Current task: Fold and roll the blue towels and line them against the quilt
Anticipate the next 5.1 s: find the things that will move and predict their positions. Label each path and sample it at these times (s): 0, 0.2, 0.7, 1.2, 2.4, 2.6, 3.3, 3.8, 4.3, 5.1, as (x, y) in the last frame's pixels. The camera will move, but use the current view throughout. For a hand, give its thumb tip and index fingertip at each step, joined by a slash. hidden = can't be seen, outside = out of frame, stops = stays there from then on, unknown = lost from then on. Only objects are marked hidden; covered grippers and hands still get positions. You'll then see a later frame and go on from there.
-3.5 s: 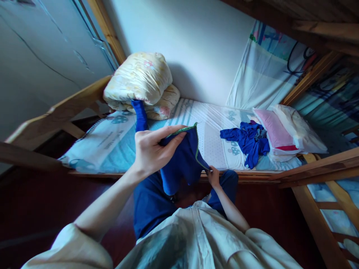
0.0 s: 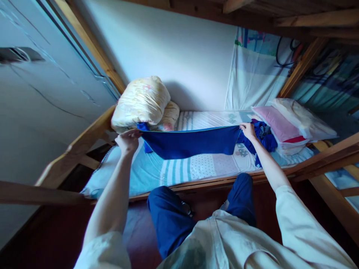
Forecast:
blue towel with green trim: (194, 143) (189, 138) (194, 155) (194, 158) (192, 163) (192, 163) (190, 161) stops
left hand: (136, 134)/(138, 131) (132, 143)/(138, 138) (156, 177)/(165, 170) (151, 185)/(159, 185) (179, 171)/(178, 168) (179, 172)/(178, 169) (179, 172)/(180, 171) (177, 171)/(177, 170) (180, 173)/(178, 168) (180, 173)/(178, 168)
right hand: (240, 126)/(237, 126) (237, 130)/(233, 129) (230, 160)/(227, 160) (230, 167)/(230, 169) (229, 179)/(228, 174) (228, 180)/(228, 176) unknown

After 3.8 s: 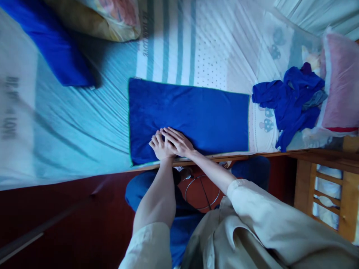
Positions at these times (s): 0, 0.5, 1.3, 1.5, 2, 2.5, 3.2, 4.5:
blue towel with green trim: (191, 120) (188, 120) (188, 120) (187, 120) (188, 120) (196, 121) (200, 120) (201, 121)
left hand: (169, 137)/(167, 133) (175, 142)/(170, 132) (175, 142)/(170, 131) (175, 142)/(170, 131) (175, 141)/(170, 132) (173, 141)/(167, 132) (204, 133)/(207, 124) (200, 108)/(199, 98)
right hand: (167, 140)/(160, 132) (190, 134)/(185, 125) (239, 129)/(239, 121) (243, 129)/(245, 121) (214, 131)/(217, 122) stops

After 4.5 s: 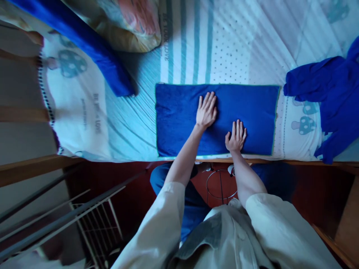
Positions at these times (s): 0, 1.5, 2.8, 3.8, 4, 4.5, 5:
blue towel with green trim: (218, 120) (213, 120) (206, 120) stops
left hand: (216, 107)/(216, 95) (211, 132)/(211, 120) (212, 132)/(212, 119) unknown
right hand: (229, 132)/(233, 121) (229, 133)/(232, 121) (248, 105)/(254, 94) (262, 91)/(269, 79) (255, 88)/(260, 77) (214, 89)/(218, 85) (211, 88)/(217, 86)

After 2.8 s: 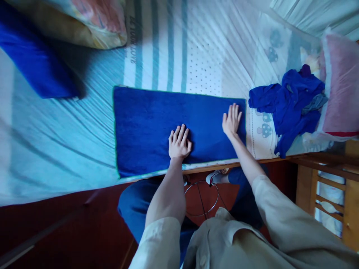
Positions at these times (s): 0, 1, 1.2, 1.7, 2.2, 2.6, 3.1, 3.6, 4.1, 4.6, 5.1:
blue towel with green trim: (182, 129) (184, 128) (183, 128) (184, 129) (185, 128) (184, 128) (184, 126) (186, 127) (195, 134) (209, 169) (213, 196)
right hand: (223, 113)/(227, 104) (233, 102)/(237, 93) (227, 100)/(230, 91) (189, 98)/(193, 95) (186, 97)/(193, 96) (188, 98)/(193, 94) (189, 98)/(193, 93) (189, 97)/(193, 92) (190, 83)/(196, 85) (248, 76)/(239, 82) (354, 138)/(323, 111)

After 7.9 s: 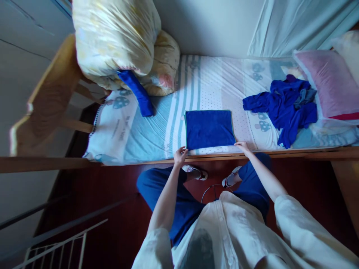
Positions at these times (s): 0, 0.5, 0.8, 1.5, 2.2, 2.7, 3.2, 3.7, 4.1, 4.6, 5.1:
left hand: (188, 148)/(186, 146) (184, 148)/(180, 147) (188, 151)/(183, 149) (188, 143)/(189, 143) (188, 119)/(188, 120) (187, 119)/(186, 119) (185, 119)/(184, 116) (202, 126)/(198, 119) (207, 132)/(203, 125) (203, 141)/(199, 134) (188, 150)/(184, 147)
right hand: (235, 144)/(235, 144) (237, 141)/(241, 140) (235, 145)/(237, 143) (233, 142)/(232, 140) (227, 118)/(227, 117) (230, 117)/(229, 117) (230, 112)/(228, 112) (211, 126)/(211, 118) (210, 129)/(210, 120) (215, 136)/(217, 128) (234, 139)/(236, 135)

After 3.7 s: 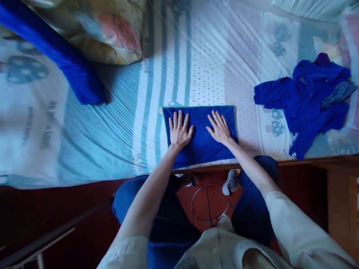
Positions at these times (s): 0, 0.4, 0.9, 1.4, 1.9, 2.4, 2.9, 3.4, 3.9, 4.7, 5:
blue towel with green trim: (201, 134) (202, 135) (203, 135) (204, 134) (205, 136) (207, 142) (206, 140) (204, 136) stops
left hand: (194, 126)/(188, 113) (202, 136)/(195, 124) (195, 149)/(190, 137) (174, 161)/(168, 154) (175, 161)/(172, 163) (172, 168)/(169, 165) (172, 165)/(171, 161) (168, 155)/(168, 152) (168, 152)/(169, 152) (168, 151)/(169, 152) (169, 154)/(166, 150)
right hand: (208, 126)/(208, 113) (206, 130)/(207, 117) (214, 141)/(216, 129) (237, 144)/(240, 138) (238, 151)/(237, 151) (239, 157)/(240, 155) (239, 154)/(239, 152) (239, 146)/(239, 144) stops

